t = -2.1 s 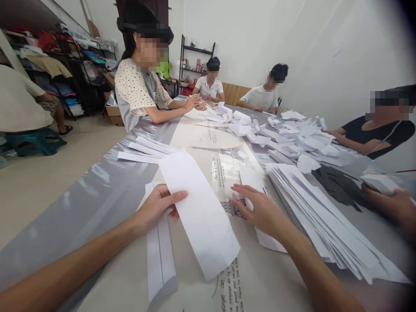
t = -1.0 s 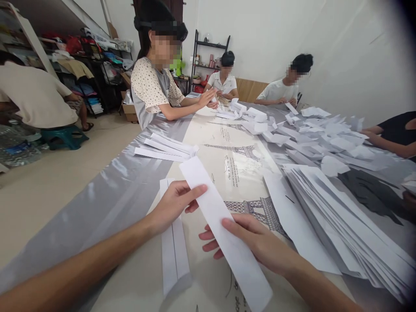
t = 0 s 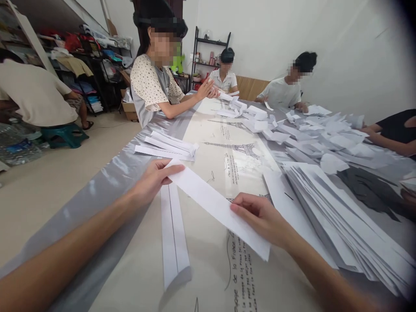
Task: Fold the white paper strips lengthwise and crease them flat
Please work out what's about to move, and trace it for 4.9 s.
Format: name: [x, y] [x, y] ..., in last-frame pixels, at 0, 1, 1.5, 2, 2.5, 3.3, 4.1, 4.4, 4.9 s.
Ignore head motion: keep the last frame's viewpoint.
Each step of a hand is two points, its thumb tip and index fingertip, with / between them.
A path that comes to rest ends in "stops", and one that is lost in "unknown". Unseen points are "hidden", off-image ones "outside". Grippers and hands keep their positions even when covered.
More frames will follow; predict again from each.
white paper strip: [216, 205] [198, 216] [234, 219] [233, 230] [237, 234] [233, 236] [225, 236] [212, 220] [206, 210]
right hand: [231, 205]/[235, 218] [254, 194]/[257, 206] [227, 201]/[223, 185] [229, 216]/[214, 200] [226, 227]/[212, 207] [219, 221]/[204, 216] [216, 226]/[204, 209] [214, 237]/[202, 220] [216, 249]/[202, 225]

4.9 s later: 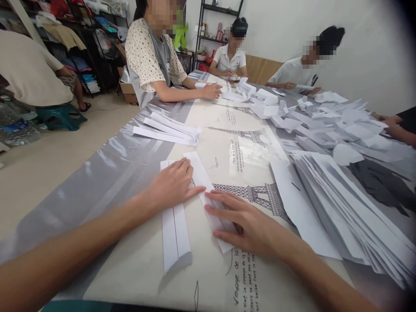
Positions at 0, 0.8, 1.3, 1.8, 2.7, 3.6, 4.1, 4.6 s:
white paper strip: [208, 198] [217, 197] [222, 196] [221, 202] [217, 200] [218, 200] [223, 191] [214, 176]
left hand: [204, 188]/[190, 175] [208, 196]/[199, 186] [205, 190]/[202, 194] [210, 202]/[197, 202] [207, 199]/[202, 203] [210, 196]/[202, 202] [194, 174]/[189, 180] [175, 141]/[178, 138]
right hand: [217, 236]/[203, 212] [229, 210]/[226, 196] [242, 200]/[239, 208] [237, 207]/[236, 216] [227, 207]/[224, 210] [229, 203]/[229, 213] [246, 195]/[250, 209] [242, 189]/[246, 203]

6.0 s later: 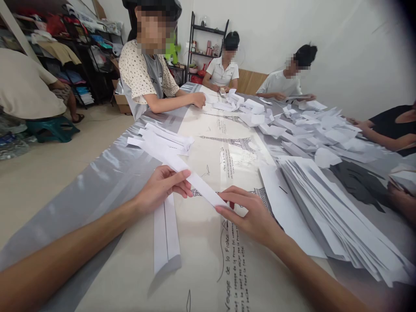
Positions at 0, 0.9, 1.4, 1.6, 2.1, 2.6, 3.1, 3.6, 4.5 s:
white paper strip: [190, 176] [198, 195] [201, 206] [203, 216] [212, 219] [216, 221] [222, 215] [214, 223] [214, 233]
folded white paper strip with center seam: [166, 220] [166, 220] [166, 220] [166, 220] [166, 220] [166, 220] [185, 208] [192, 212] [191, 219]
left hand: [192, 172]/[190, 185] [195, 177]/[183, 192] [195, 172]/[175, 191] [187, 165]/[169, 184] [194, 174]/[182, 188] [185, 170]/[178, 183] [191, 191]/[192, 182] [201, 197]/[204, 181] [206, 203]/[206, 186]
right hand: [219, 208]/[211, 202] [209, 222]/[214, 222] [207, 226]/[214, 233] [206, 230]/[216, 238] [211, 217]/[209, 183] [213, 216]/[203, 199] [221, 206]/[212, 199] [212, 209]/[204, 198] [210, 203]/[203, 186]

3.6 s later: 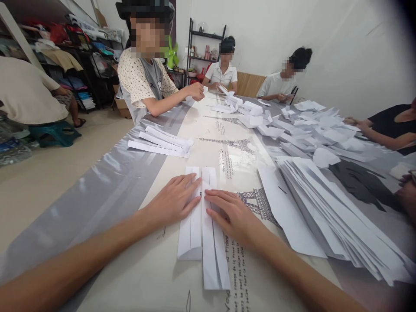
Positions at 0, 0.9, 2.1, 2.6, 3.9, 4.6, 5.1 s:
white paper strip: [213, 224] [213, 234] [214, 229] [215, 226] [197, 209] [196, 204] [197, 203]
folded white paper strip with center seam: [191, 213] [190, 220] [191, 220] [191, 219] [177, 205] stops
left hand: [200, 198]/[203, 183] [205, 204]/[205, 188] [204, 196]/[204, 183] [205, 198]/[204, 185] [191, 189]/[189, 178] stops
right hand: [211, 210]/[203, 199] [209, 204]/[202, 187] [208, 200]/[202, 181] [208, 199]/[201, 180] [197, 264]/[199, 256] [196, 246]/[195, 254] [197, 240]/[196, 237]

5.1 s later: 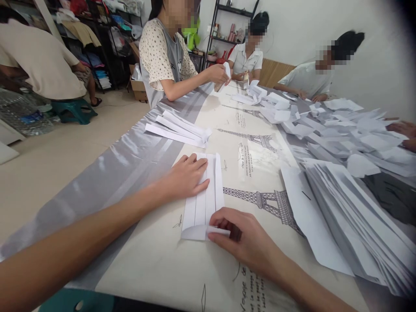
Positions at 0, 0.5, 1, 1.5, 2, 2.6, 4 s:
white paper strip: [215, 197] [216, 197] [217, 197] [231, 182] [235, 181] [238, 187] [233, 190]
left hand: [209, 180]/[206, 170] [209, 180]/[207, 169] [209, 180]/[207, 168] [223, 196]/[226, 192] [227, 206]/[228, 214] [230, 214]/[236, 220] [226, 220]/[220, 225]
right hand: [213, 234]/[213, 231] [220, 241]/[213, 249] [227, 239]/[215, 244] [240, 220]/[240, 198] [244, 214]/[237, 213] [243, 222]/[240, 223] [243, 228]/[238, 229]

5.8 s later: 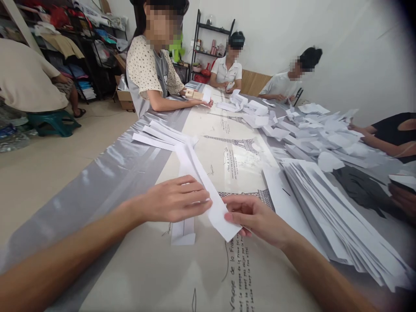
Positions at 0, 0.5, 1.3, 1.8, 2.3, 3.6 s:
white paper strip: [205, 189] [168, 157] [160, 145] stops
white paper sheet: [289, 208] [289, 208] [293, 215] [259, 192] [216, 225] [226, 222]
left hand: [204, 202]/[210, 205] [166, 160]/[165, 164] [169, 160]/[168, 149] [201, 170]/[201, 181] [204, 183]/[195, 193] [197, 169]/[219, 202]
right hand: [226, 215]/[215, 204] [285, 177]/[283, 172] [272, 191]/[273, 194] [255, 185]/[248, 181] [230, 195]/[226, 188] [218, 206]/[214, 206]

